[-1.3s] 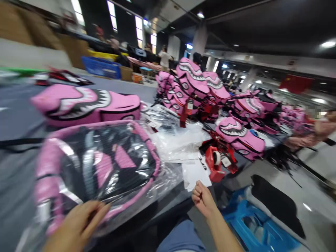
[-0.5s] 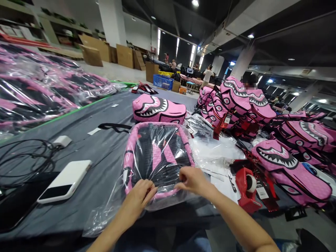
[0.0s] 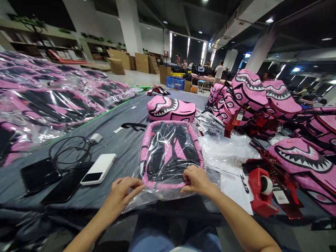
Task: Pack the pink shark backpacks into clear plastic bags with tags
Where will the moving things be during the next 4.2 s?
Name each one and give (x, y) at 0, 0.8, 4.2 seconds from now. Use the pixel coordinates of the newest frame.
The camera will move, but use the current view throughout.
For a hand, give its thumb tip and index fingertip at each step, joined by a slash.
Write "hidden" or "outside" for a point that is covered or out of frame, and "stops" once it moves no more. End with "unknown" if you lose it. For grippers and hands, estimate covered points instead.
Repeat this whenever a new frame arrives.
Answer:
right hand: (180, 194)/(186, 182) (274, 203)/(274, 206) (232, 228)/(230, 235)

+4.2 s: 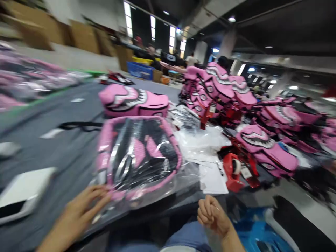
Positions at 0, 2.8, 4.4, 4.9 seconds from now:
pink shark backpack with black straps: (134, 102) (134, 102) (136, 159) (141, 166)

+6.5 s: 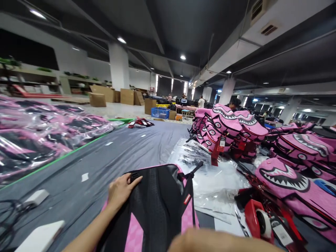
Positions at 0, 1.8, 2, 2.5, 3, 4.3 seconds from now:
pink shark backpack with black straps: (155, 210) (147, 210) (152, 206) (147, 235) (140, 221) (136, 233)
left hand: (142, 177)/(130, 183) (139, 176)/(129, 173) (144, 178)/(140, 170) (136, 204)/(136, 198) (155, 196)/(150, 185) (152, 228)/(148, 235)
right hand: (163, 244)/(166, 238) (159, 175)/(161, 166) (161, 177)/(163, 168) (161, 195)/(163, 185) (152, 179)/(158, 175) (143, 233)/(139, 221)

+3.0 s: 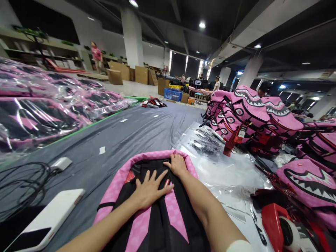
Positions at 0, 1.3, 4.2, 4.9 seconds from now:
pink shark backpack with black straps: (152, 203) (148, 225) (152, 209) outside
clear plastic bag: hidden hidden (215, 163) (195, 175)
left hand: (167, 181)/(162, 168) (164, 218)/(159, 222) (164, 203)/(167, 186) (166, 192)/(171, 188)
right hand: (164, 162)/(170, 158) (154, 214)/(151, 202) (209, 140)/(212, 142) (170, 186)/(174, 191)

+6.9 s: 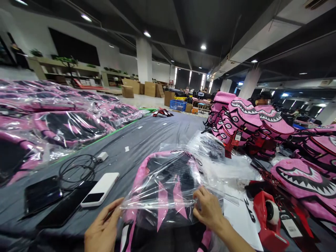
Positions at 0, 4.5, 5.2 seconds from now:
clear plastic bag: (169, 182) (160, 179) (160, 179)
bunch of red and white hang tags: hidden (189, 217) (205, 227)
left hand: (120, 206)/(119, 202) (169, 236)/(171, 221) (196, 212)/(190, 214)
right hand: (200, 204)/(194, 199) (200, 220)/(204, 208) (203, 204)/(200, 216)

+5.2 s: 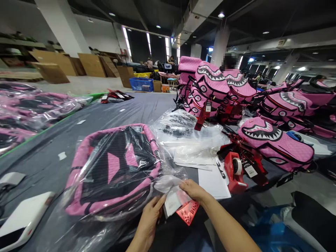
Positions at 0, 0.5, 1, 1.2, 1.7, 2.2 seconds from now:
bunch of red and white hang tags: (180, 203) (161, 219) (169, 216) (168, 209) (169, 210) (168, 207)
left hand: (168, 195)/(164, 196) (158, 207)/(155, 205) (162, 209)/(158, 206) (161, 208)/(168, 203) (159, 210)/(165, 206) (158, 211)/(165, 206)
right hand: (175, 185)/(175, 194) (173, 216)/(173, 208) (166, 210)/(169, 210) (170, 218)/(168, 213) (175, 197)/(175, 185) (176, 201)/(179, 200)

